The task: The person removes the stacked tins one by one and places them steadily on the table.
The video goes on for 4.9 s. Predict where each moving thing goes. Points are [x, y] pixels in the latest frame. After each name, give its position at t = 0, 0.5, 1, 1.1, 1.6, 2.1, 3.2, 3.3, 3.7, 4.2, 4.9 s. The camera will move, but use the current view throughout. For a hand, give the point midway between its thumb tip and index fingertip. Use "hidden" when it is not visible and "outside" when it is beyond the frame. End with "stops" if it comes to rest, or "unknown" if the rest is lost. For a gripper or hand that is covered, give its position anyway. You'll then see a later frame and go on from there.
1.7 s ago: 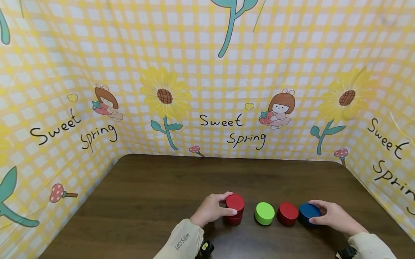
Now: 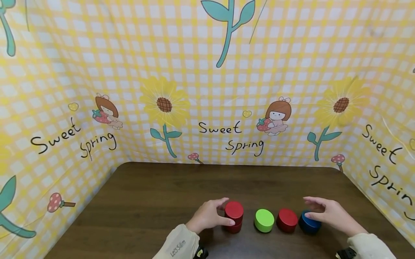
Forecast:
red round tin: [234, 212] [234, 212] [234, 212] [234, 212] [234, 212] [234, 212] [235, 212] [235, 211] [238, 210] [243, 209] [250, 211]
left hand: [225, 208] [220, 210] [218, 211] [218, 212] [221, 213] [222, 214] [228, 219] stops
right hand: [295, 205] [280, 204] [261, 202] [257, 202] [239, 202] [228, 208] [227, 208] [227, 207] [229, 207] [235, 205] [241, 207]

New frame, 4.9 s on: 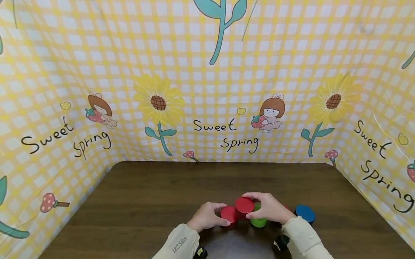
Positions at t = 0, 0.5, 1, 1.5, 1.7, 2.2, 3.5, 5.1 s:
red round tin: [244, 207] [252, 207] [258, 204] [265, 204] [268, 204] [277, 204] [307, 206] hidden
right hand: [236, 204] [243, 203] [249, 201] [256, 201] [259, 201] [268, 201] [300, 203] unknown

